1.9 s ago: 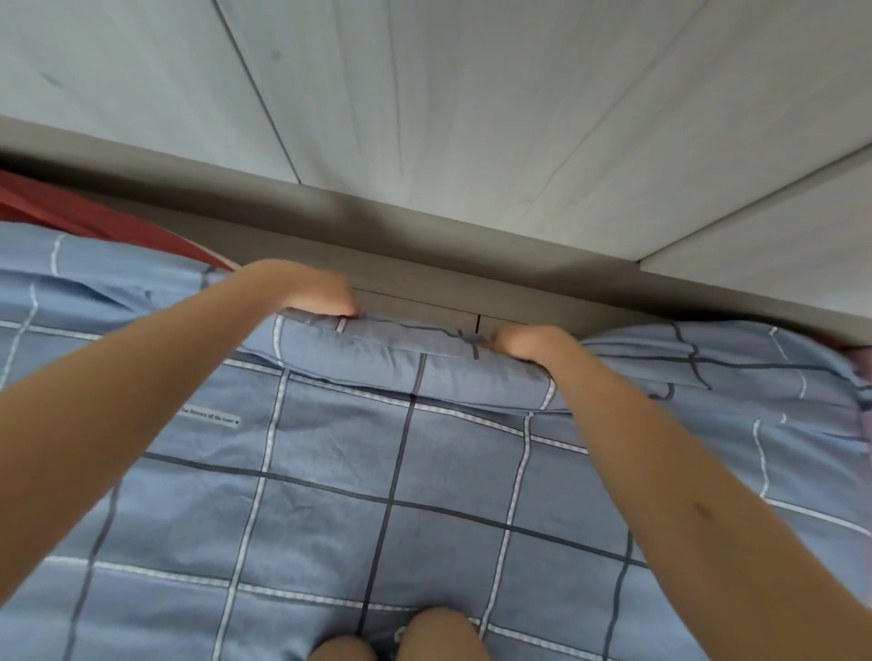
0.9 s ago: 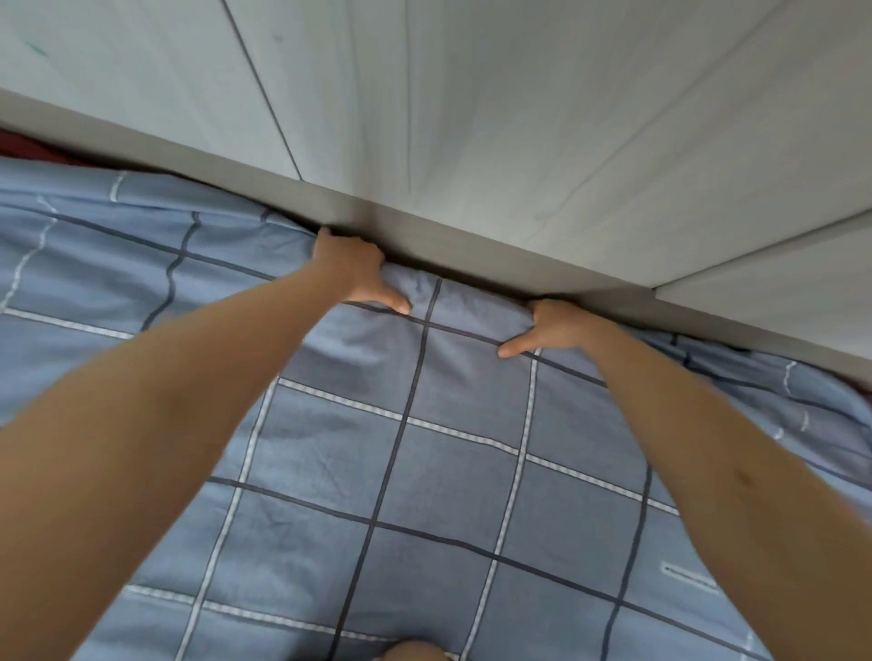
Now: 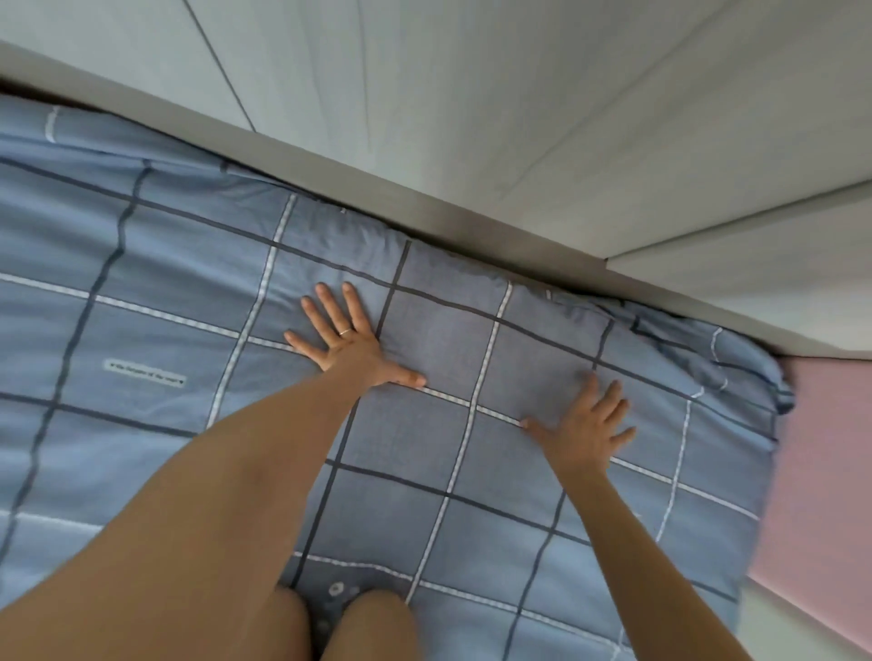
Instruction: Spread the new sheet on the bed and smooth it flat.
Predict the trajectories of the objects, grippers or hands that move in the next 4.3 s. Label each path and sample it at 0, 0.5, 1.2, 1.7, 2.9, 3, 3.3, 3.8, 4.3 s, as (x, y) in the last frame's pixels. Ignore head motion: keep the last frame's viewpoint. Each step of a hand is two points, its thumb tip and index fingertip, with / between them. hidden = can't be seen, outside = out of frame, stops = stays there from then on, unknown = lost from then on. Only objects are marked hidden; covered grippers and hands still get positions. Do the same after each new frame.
blue checked bed sheet: (402, 416) (429, 422) (565, 463) (587, 468) (580, 466) (578, 466) (573, 470) (581, 467) (573, 462)
left hand: (435, 379)/(330, 283) (447, 379)/(346, 297) (609, 420)/(500, 373) (609, 421)/(504, 371) (610, 416)/(501, 370) (608, 416)/(499, 371) (607, 416)/(500, 370) (605, 414)/(497, 369) (600, 414)/(498, 369)
right hand: (522, 417)/(593, 369) (579, 371)/(622, 307) (753, 376)/(755, 372) (742, 361)/(759, 354) (721, 372)/(741, 366) (723, 376)/(744, 370) (721, 342)/(737, 345) (744, 357)/(729, 365) (748, 353)/(759, 356)

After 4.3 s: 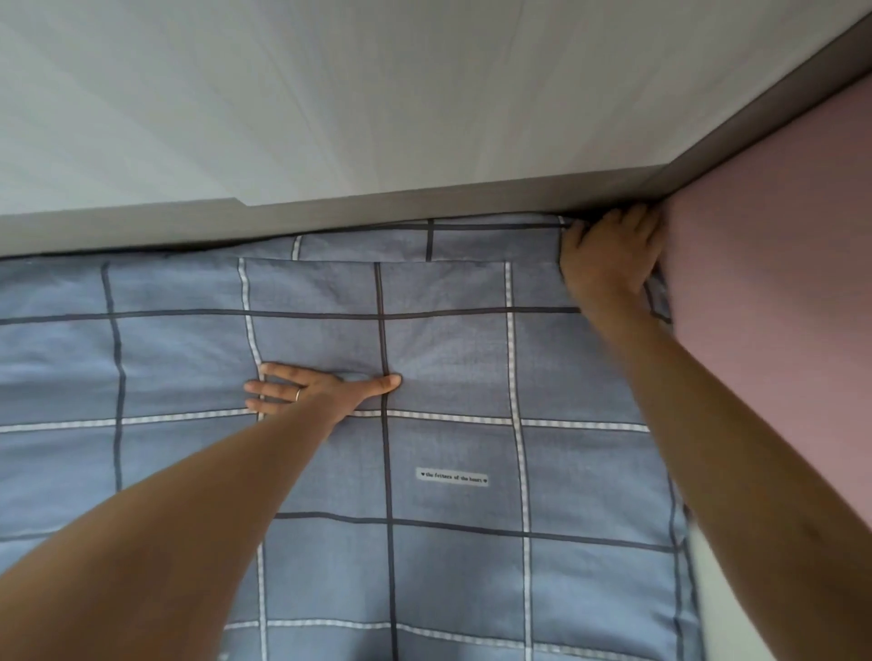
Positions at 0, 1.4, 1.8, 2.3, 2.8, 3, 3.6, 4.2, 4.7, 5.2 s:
blue checked bed sheet: (381, 443) outside outside outside outside outside outside outside outside outside
left hand: (403, 374)/(265, 366) outside outside outside outside outside outside outside outside outside
right hand: (585, 222)/(618, 220) outside outside outside outside outside outside outside outside outside

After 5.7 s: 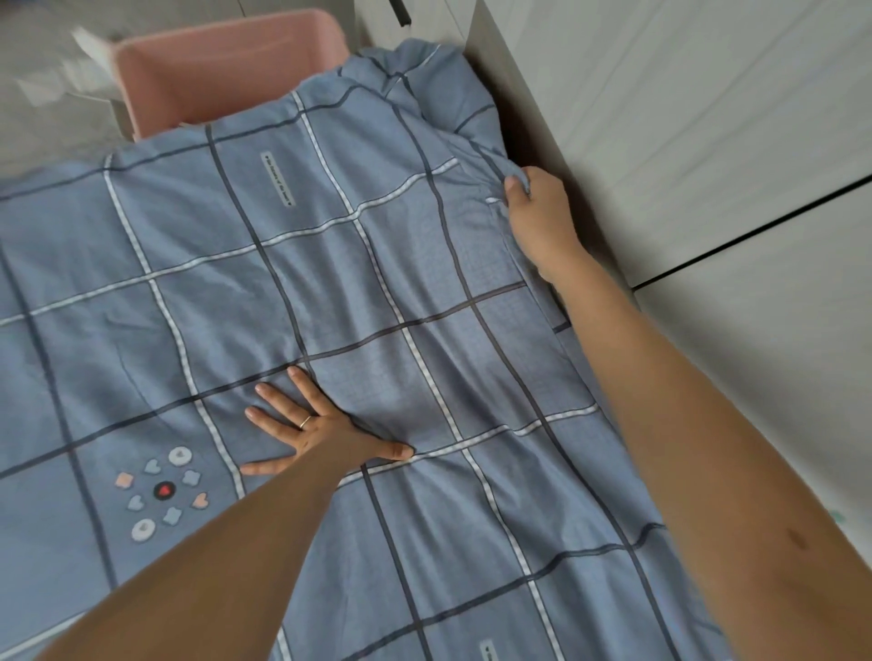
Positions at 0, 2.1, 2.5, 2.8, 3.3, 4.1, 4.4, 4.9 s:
blue checked bed sheet: (334, 375) (332, 365) (344, 356) (352, 378) (264, 308) (369, 257) (364, 245) (389, 247)
left hand: (427, 451)/(282, 369) (429, 447)/(284, 368) (427, 451)/(289, 366) (427, 445)/(283, 367) (376, 394)/(334, 344) (428, 96)/(422, 72) (409, 50)/(413, 57) (440, 40)/(427, 47)
right hand: (509, 175)/(499, 189) (510, 185)/(514, 205) (460, 226)/(488, 207) (365, 375)/(365, 318) (432, 265)/(465, 234) (439, 267)/(472, 236) stops

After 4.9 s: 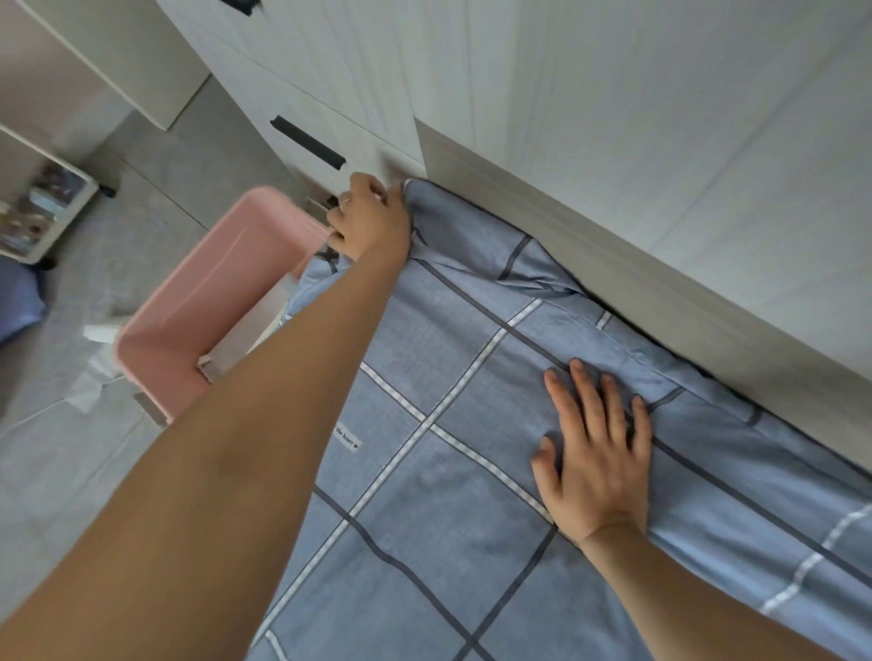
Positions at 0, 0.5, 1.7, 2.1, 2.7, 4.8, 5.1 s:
blue checked bed sheet: (477, 443) (455, 449) (459, 452) (458, 457) (447, 457) (447, 457) (433, 446)
left hand: (395, 179)/(384, 192) (408, 201)/(404, 186) (497, 253)/(451, 272) (428, 205)/(414, 207) (432, 217)/(405, 232) (427, 235)/(410, 242) (457, 256)/(464, 235)

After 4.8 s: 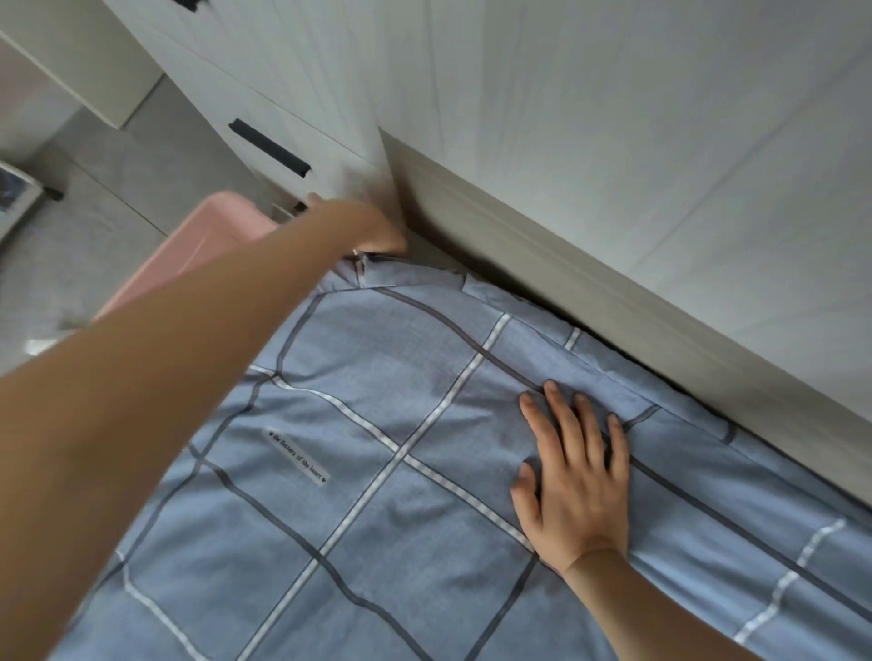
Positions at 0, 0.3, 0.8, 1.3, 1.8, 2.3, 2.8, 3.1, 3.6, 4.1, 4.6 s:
blue checked bed sheet: (422, 484) (406, 477) (405, 481) (400, 481) (420, 549) (415, 647) outside outside outside outside outside
left hand: (397, 249)/(380, 256) (428, 276)/(435, 251) (433, 271)/(374, 276) (424, 233)/(384, 230) (449, 445)/(439, 381) outside/(567, 619) outside outside outside outside outside
right hand: (529, 464)/(534, 395) (529, 462)/(534, 393) (529, 464)/(534, 395) (531, 462)/(538, 391) (528, 461)/(535, 392) (524, 477)/(534, 405) outside outside outside outside unknown

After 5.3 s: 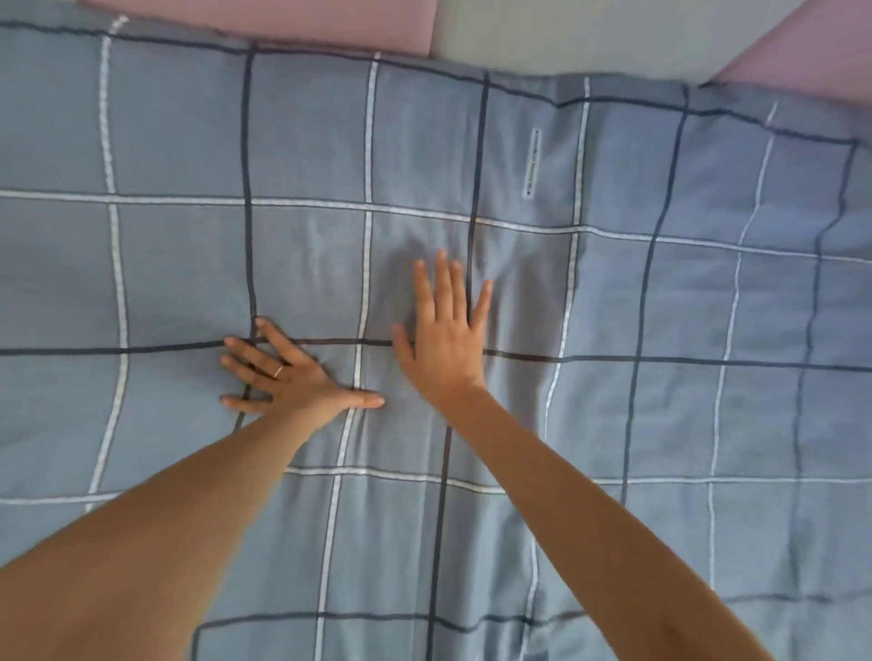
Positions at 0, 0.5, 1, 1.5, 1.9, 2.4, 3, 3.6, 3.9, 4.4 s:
blue checked bed sheet: (436, 348) (459, 397) (601, 449) (770, 462) (840, 436) outside outside outside outside outside
left hand: (395, 399)/(255, 319) (396, 410)/(260, 322) (538, 506)/(545, 454) (738, 487)/(777, 428) (871, 426)/outside outside (869, 387)/outside outside outside outside
right hand: (389, 333)/(408, 267) (549, 379)/(595, 345) (776, 553)/(818, 553) (804, 528)/(839, 514) outside outside outside outside outside outside

